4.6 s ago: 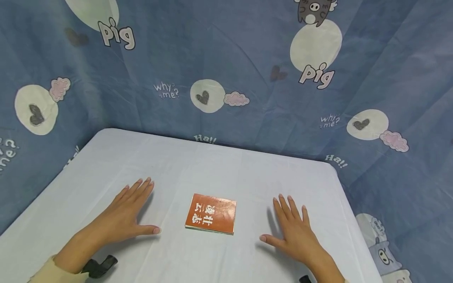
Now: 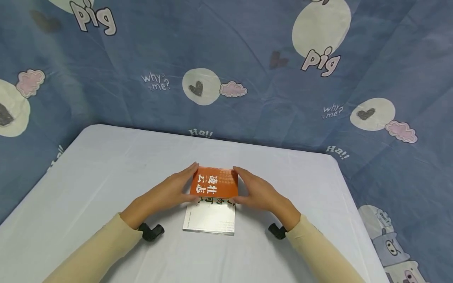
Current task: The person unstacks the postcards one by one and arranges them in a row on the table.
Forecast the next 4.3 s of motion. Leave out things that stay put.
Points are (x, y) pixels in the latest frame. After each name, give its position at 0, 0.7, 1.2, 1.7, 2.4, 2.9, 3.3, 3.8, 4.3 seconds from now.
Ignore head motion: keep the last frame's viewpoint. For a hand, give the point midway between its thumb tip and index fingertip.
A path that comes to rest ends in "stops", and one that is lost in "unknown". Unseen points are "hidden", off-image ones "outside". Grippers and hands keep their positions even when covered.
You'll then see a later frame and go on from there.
orange postcard with white characters: (214, 182) (217, 162) (218, 154) stops
left hand: (192, 181) (196, 161) (199, 152) (199, 150) (198, 150) (203, 151) (202, 164) (201, 190) (197, 212)
right hand: (226, 183) (226, 162) (226, 155) (225, 155) (228, 154) (226, 156) (219, 173) (220, 197) (218, 218)

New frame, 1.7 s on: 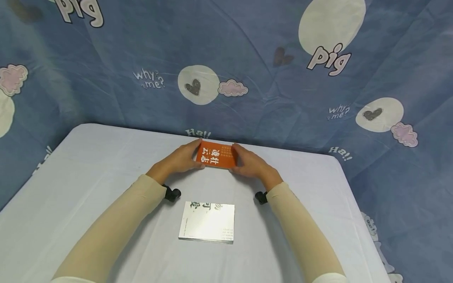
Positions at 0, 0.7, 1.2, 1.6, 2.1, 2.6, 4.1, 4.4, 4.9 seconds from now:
left hand: (196, 151) (195, 152) (200, 154) (200, 168) (199, 198) (194, 221) (184, 221) stops
right hand: (224, 157) (227, 156) (226, 159) (218, 179) (219, 206) (218, 227) unknown

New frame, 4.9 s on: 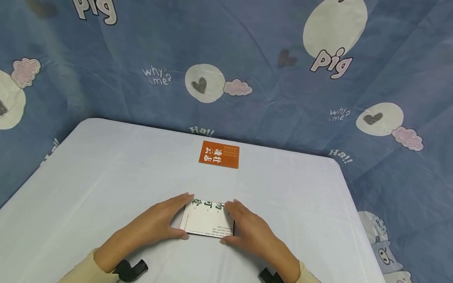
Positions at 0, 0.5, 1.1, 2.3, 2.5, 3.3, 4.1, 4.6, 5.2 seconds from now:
white postcard with green characters: (209, 218) (210, 216) (216, 207) (240, 184) (243, 181) (254, 167) (259, 157) stops
left hand: (185, 215) (186, 214) (193, 204) (216, 183) (220, 181) (232, 166) (239, 157) stops
right hand: (217, 221) (218, 219) (226, 210) (248, 186) (250, 184) (260, 169) (264, 159) stops

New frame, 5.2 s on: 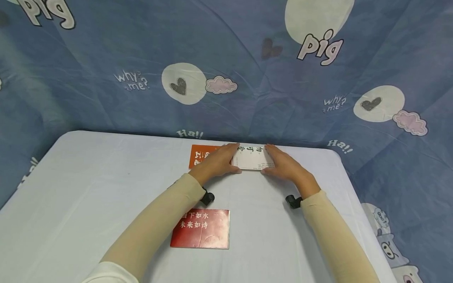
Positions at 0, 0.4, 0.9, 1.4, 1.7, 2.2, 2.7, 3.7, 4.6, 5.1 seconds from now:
left hand: (234, 157) (235, 157) (234, 158) (233, 159) (233, 160) (228, 163) (208, 186) (174, 228) (174, 228) (171, 219)
right hand: (257, 157) (258, 158) (257, 160) (255, 161) (255, 161) (245, 169) (227, 196) (212, 230) (211, 230) (209, 223)

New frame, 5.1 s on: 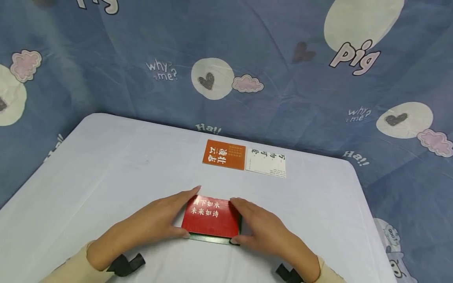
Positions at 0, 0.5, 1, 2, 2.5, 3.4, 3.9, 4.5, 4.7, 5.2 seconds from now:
red postcard with white characters: (212, 216) (207, 192) (201, 171) (192, 143) (189, 142) (183, 145) stops
left hand: (188, 210) (183, 189) (179, 169) (173, 141) (169, 133) (165, 136) (164, 137) (180, 147) (189, 160) (196, 204)
right hand: (224, 218) (221, 196) (217, 174) (203, 146) (195, 145) (191, 148) (191, 148) (199, 153) (202, 161) (222, 200)

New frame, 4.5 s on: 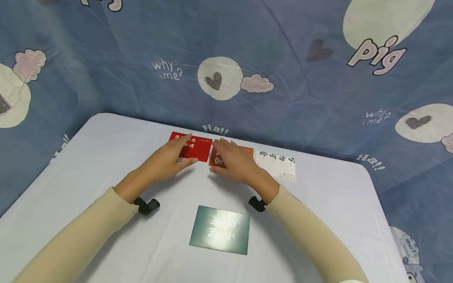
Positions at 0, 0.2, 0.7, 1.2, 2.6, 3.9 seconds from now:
dark green postcard with white characters: (220, 230) (220, 230) (220, 230) (221, 231) (244, 211) (273, 194)
left hand: (186, 149) (194, 163) (202, 209) (198, 227) (222, 207) (255, 190)
right hand: (205, 156) (209, 164) (228, 206) (227, 232) (251, 214) (277, 196)

